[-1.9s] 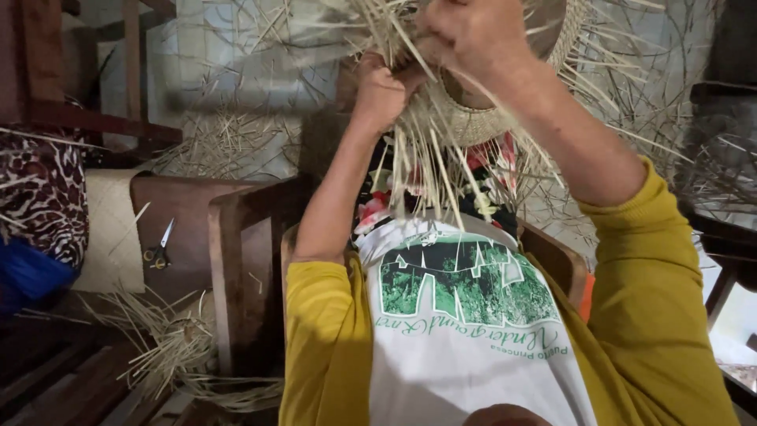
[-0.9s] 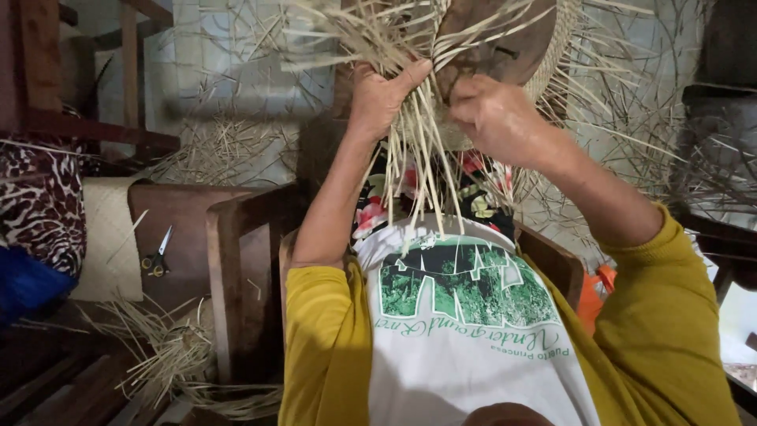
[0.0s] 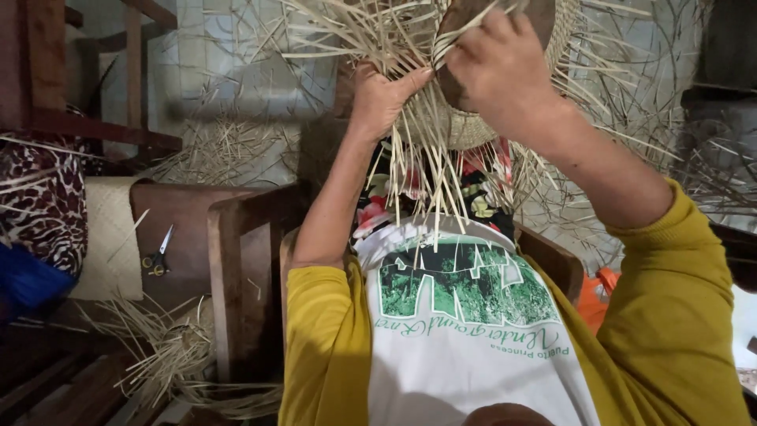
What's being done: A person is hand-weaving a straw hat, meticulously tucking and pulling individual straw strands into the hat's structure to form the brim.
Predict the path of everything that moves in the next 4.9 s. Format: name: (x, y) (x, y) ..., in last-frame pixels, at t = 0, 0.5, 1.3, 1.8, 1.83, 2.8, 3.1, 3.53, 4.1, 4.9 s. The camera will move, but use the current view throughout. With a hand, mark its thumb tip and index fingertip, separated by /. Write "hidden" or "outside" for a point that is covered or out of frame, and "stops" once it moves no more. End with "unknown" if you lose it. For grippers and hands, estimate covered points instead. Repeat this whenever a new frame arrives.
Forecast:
left hand: (431, 72)/(387, 103) (432, 73)/(389, 102) (424, 69)/(403, 99) (427, 66)/(417, 64) (427, 67)/(415, 73) (417, 61)/(414, 52) (412, 65)/(414, 65) (419, 63)/(390, 90) (387, 74)/(389, 88) (384, 99)/(377, 113)
right hand: (458, 92)/(461, 58) (464, 53)/(467, 68) (435, 53)/(423, 65) (398, 184)/(414, 174) (397, 184)/(412, 173) (435, 71)/(426, 52) (425, 69)/(409, 54) (419, 86)/(420, 86) (341, 154)/(351, 153) (492, 43)/(503, 61)

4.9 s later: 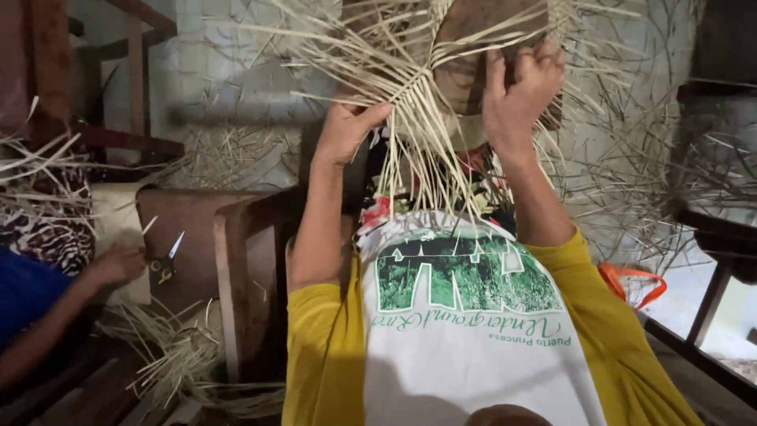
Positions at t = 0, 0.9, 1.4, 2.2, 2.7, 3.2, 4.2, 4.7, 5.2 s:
partly woven straw hat on a wooden form: (468, 66) (471, 68) (462, 64) (465, 79) (463, 77) (463, 79) (464, 78) (459, 79) (465, 76)
left hand: (389, 106)/(383, 119) (404, 121)/(405, 128) (407, 120)/(406, 130) (399, 126)/(396, 128) (402, 126)/(404, 121) (400, 123)/(401, 121) (398, 125)/(398, 126) (388, 136)/(382, 126) (378, 122)/(377, 115)
right hand: (495, 49)/(506, 66) (500, 49)/(505, 66) (422, 57)/(420, 74) (466, 126)/(491, 140) (417, 122)/(419, 132) (424, 119)/(422, 129) (466, 74)/(459, 75) (386, 103)/(387, 123) (382, 119)/(387, 116)

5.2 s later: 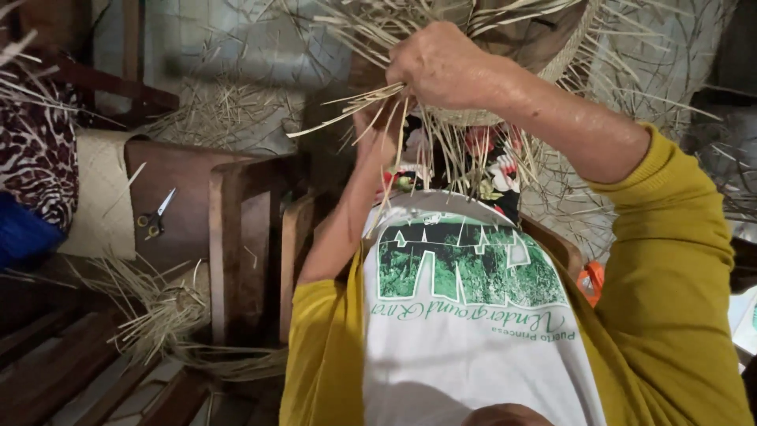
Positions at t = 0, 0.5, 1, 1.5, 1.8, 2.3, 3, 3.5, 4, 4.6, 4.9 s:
left hand: (392, 92)/(392, 84) (414, 94)/(411, 100) (412, 95)/(410, 100) (409, 94)/(396, 99) (414, 87)/(422, 83) (412, 85)/(402, 103) (415, 77)/(408, 84) (405, 69)/(405, 78) (423, 71)/(398, 103) (429, 76)/(421, 92) (410, 79)/(413, 71)
right hand: (400, 86)/(406, 84) (415, 87)/(410, 91) (438, 75)/(427, 96) (410, 73)/(416, 75) (413, 66)/(417, 77) (407, 80)/(418, 77) (436, 78)/(421, 74) (424, 51)/(426, 66) (438, 86)/(433, 83) (441, 75)/(426, 77) (415, 54)/(423, 55)

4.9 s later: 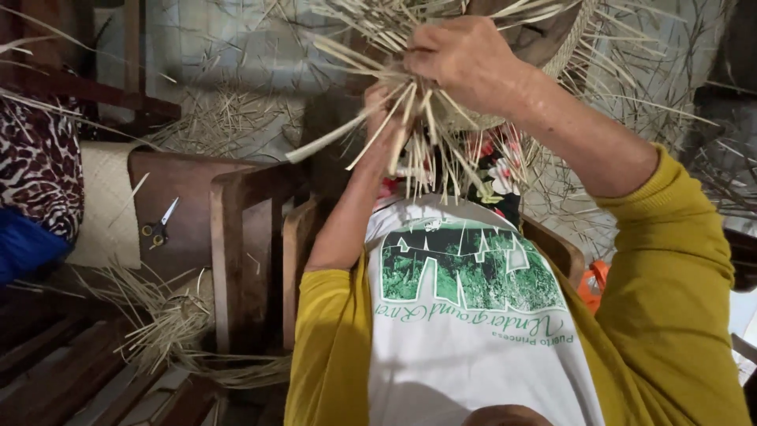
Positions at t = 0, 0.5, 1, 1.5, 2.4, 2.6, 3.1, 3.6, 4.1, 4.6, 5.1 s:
left hand: (406, 84)/(408, 76) (410, 78)/(409, 85) (418, 79)/(423, 87) (420, 76)/(423, 69) (414, 71)/(418, 72) (419, 74)/(423, 72) (423, 77)/(421, 87) (427, 76)/(429, 72) (427, 64)/(432, 73) (417, 66)/(426, 67) (431, 59)/(433, 48)
right hand: (408, 60)/(416, 61) (421, 96)/(431, 96) (420, 88)/(437, 79) (411, 57)/(422, 59) (422, 72)/(431, 64) (419, 77)/(433, 77) (430, 57)/(427, 69) (413, 64)/(424, 64) (436, 68)/(446, 73) (424, 47)/(425, 53) (454, 41)/(454, 48)

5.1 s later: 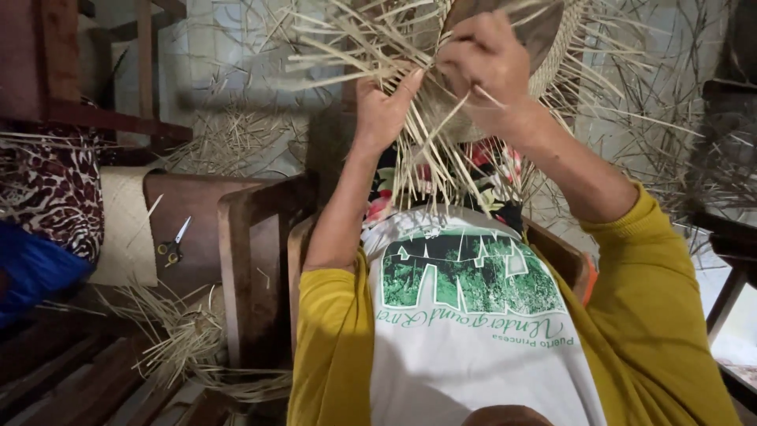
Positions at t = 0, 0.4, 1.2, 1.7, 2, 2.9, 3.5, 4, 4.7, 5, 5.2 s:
left hand: (419, 73)/(421, 63) (416, 79)/(416, 80) (420, 69)/(422, 71) (422, 68)/(425, 72) (401, 68)/(411, 65) (428, 74)/(414, 48) (425, 73)/(422, 62) (423, 70)/(423, 62) (427, 73)/(409, 71) (429, 64)/(429, 69) (427, 60)/(428, 62)
right hand: (439, 55)/(439, 62) (415, 65)/(433, 73) (439, 78)/(432, 81) (439, 60)/(438, 76) (402, 51)/(419, 58) (423, 26)/(440, 34) (418, 59)/(430, 53) (417, 49)/(418, 41) (425, 35)/(437, 50) (410, 34)/(426, 43) (445, 41)/(432, 44)

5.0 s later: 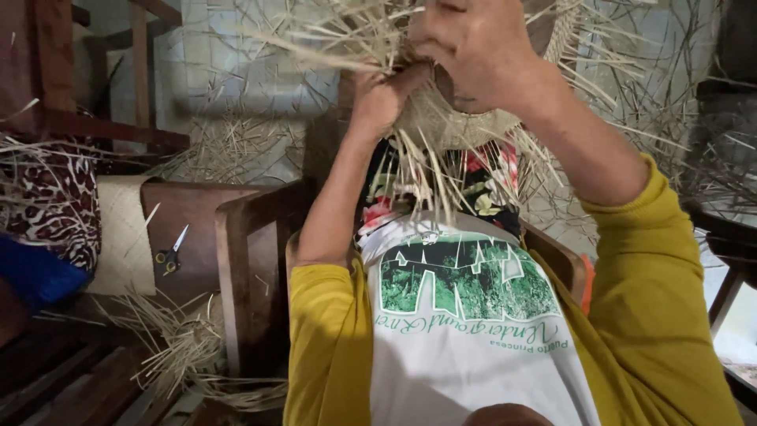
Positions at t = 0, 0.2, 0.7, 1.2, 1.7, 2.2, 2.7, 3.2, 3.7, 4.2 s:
partly woven straw hat on a wooden form: (472, 64) (473, 63) (474, 63) (473, 60) (469, 56) (471, 54) (470, 57) (471, 57) (474, 69) (456, 75)
left hand: (425, 67)/(425, 72) (423, 62)/(424, 65) (406, 77)/(390, 75) (429, 65)/(397, 105) (422, 70)/(420, 66) (409, 69)/(381, 51) (402, 51)/(376, 55) (257, 54)/(290, 37) (378, 89)/(376, 95) (393, 85)/(362, 79)
right hand: (406, 37)/(422, 46) (441, 44)/(428, 47) (430, 38)/(443, 51) (450, 50)/(452, 51) (408, 26)/(428, 41) (366, 155)/(367, 118) (382, 197)/(408, 184) (386, 198)/(411, 188) (389, 200)/(412, 188) (473, 136)/(475, 143)

